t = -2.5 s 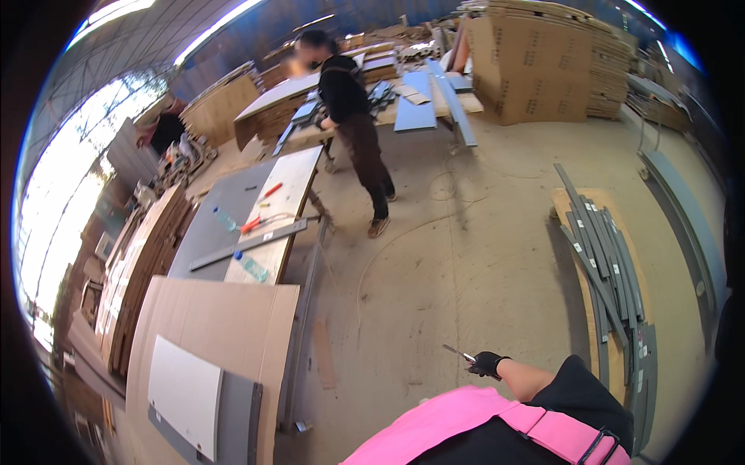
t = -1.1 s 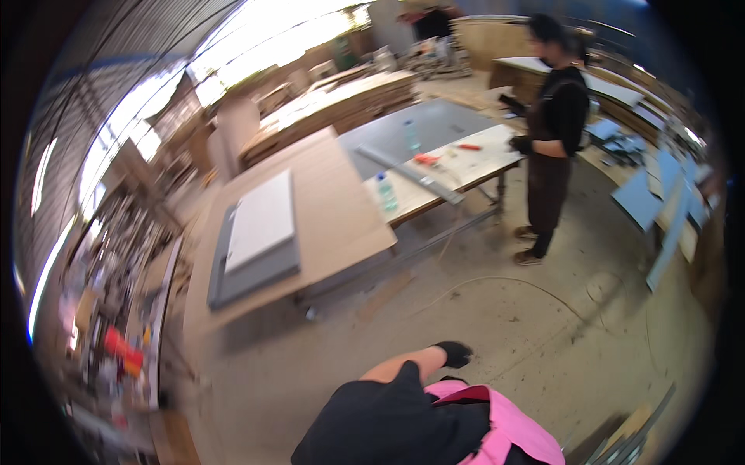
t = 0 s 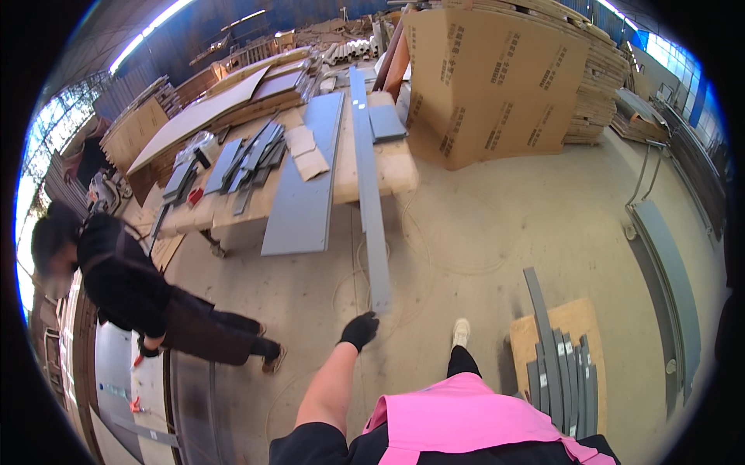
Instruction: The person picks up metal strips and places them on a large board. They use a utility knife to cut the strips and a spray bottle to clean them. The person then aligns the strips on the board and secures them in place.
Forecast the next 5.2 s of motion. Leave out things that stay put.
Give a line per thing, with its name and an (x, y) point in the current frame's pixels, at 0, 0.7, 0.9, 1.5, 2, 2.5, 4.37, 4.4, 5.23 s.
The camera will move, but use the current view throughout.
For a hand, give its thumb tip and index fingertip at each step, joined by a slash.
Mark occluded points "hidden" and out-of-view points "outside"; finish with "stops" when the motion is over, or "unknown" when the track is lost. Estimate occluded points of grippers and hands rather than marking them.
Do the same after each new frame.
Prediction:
utility knife: hidden (508, 199) (497, 171) (468, 128) (450, 105) (455, 114) (398, 102) (399, 102) (385, 111)
gray rectangular panel: (387, 122) (387, 122) (387, 122) (387, 122) (387, 122) (383, 123) (375, 119) (377, 119) (413, 116)
left hand: (374, 329)/(373, 324) (393, 307)/(387, 314) (405, 263)/(402, 268) (408, 150)/(411, 153) (396, 159)/(398, 163) (387, 139)/(389, 146) (386, 112)/(384, 117) (387, 111)/(385, 117) (467, 138)/(449, 143)
right hand: (525, 420)/(528, 421) (504, 210)/(503, 207) (495, 181)/(494, 180) (506, 168)/(505, 168) (455, 110)/(453, 111) (459, 118)/(458, 120) (387, 98)/(391, 101) (388, 99)/(391, 102) (396, 114)/(389, 124)

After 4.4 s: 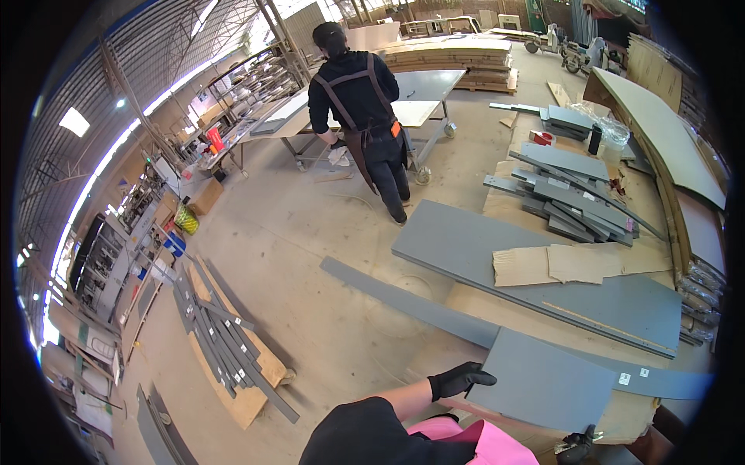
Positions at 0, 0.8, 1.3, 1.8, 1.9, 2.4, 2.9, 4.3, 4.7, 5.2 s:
utility knife: (574, 443) (490, 374) (281, 307) (249, 222) (241, 211) (251, 181) (277, 161) (283, 123) (284, 125) (288, 128)
gray rectangular panel: (542, 382) (368, 354) (222, 306) (207, 229) (202, 221) (214, 192) (248, 143) (272, 128) stops
left hand: (494, 381)/(502, 380) (271, 360)/(295, 351) (228, 329)/(232, 319) (215, 255)/(219, 254) (210, 246)/(215, 245) (213, 206)/(215, 203) (242, 152)/(244, 151) (270, 133)/(266, 136) (264, 133)/(266, 136) (279, 134)/(284, 127)
right hand: (594, 427)/(584, 430) (467, 388)/(464, 368) (270, 319)/(280, 326) (241, 231)/(249, 232) (234, 219)/(241, 220) (244, 185)/(248, 187) (270, 162)/(275, 162) (279, 124)/(284, 125) (280, 125)/(285, 128) (284, 129)/(288, 132)

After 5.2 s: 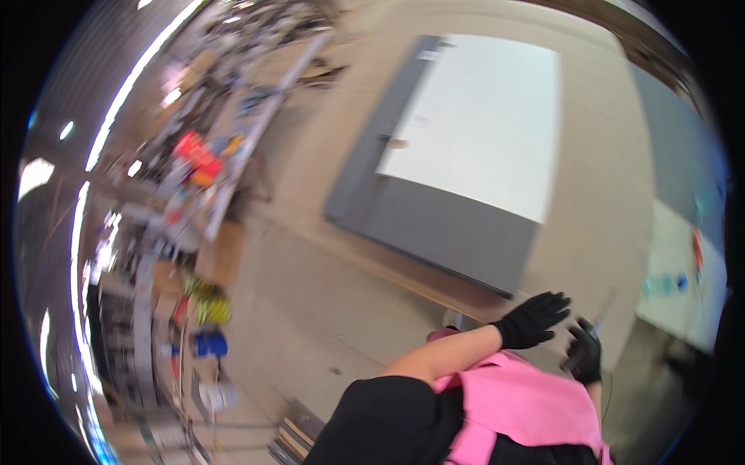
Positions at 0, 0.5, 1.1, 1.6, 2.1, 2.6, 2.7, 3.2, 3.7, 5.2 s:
utility knife: (595, 328) (583, 341) (585, 353) (470, 237) (291, 220) (281, 177) (273, 167) (293, 160) (276, 161) (360, 260)
left hand: (548, 328)/(563, 299) (508, 218)/(498, 185) (349, 257)/(333, 241) (328, 329)/(320, 319) (288, 336)/(287, 335) (271, 241)/(272, 237) (259, 233)/(260, 228) (254, 134)/(252, 132) (275, 117)/(276, 117) (288, 211)/(297, 208)
right hand: (578, 329)/(577, 319) (566, 341)/(573, 329) (571, 348)/(576, 335) (452, 248)/(450, 234) (285, 229)/(288, 225) (272, 184)/(277, 183) (265, 175)/(269, 173) (284, 164)/(291, 163) (269, 161)/(276, 162) (356, 246)/(352, 251)

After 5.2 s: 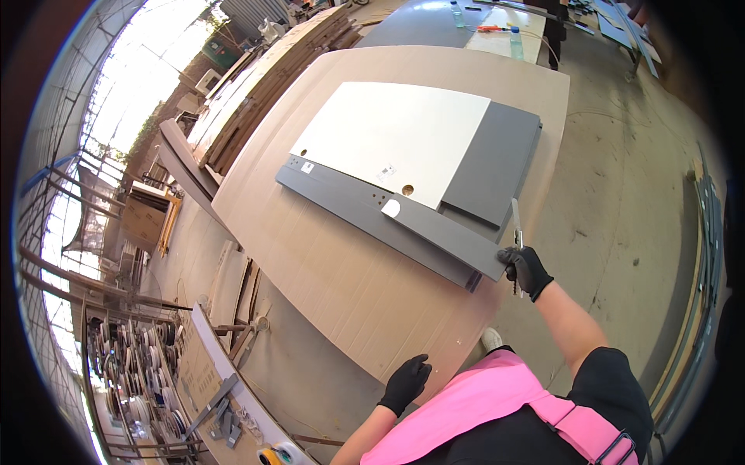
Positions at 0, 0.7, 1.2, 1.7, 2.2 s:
utility knife: (518, 244) (438, 318) (367, 368) (289, 425) (252, 419)
short gray strip with white label: (443, 236) (440, 232) (314, 389) (284, 438) (253, 439)
left hand: (429, 368)/(426, 357) (420, 390)/(415, 381) (355, 403)/(362, 390) outside/(304, 459) outside
right hand: (502, 251)/(506, 259) (505, 247)/(512, 257) (370, 392)/(374, 389) (295, 435)/(299, 436) (255, 428)/(258, 428)

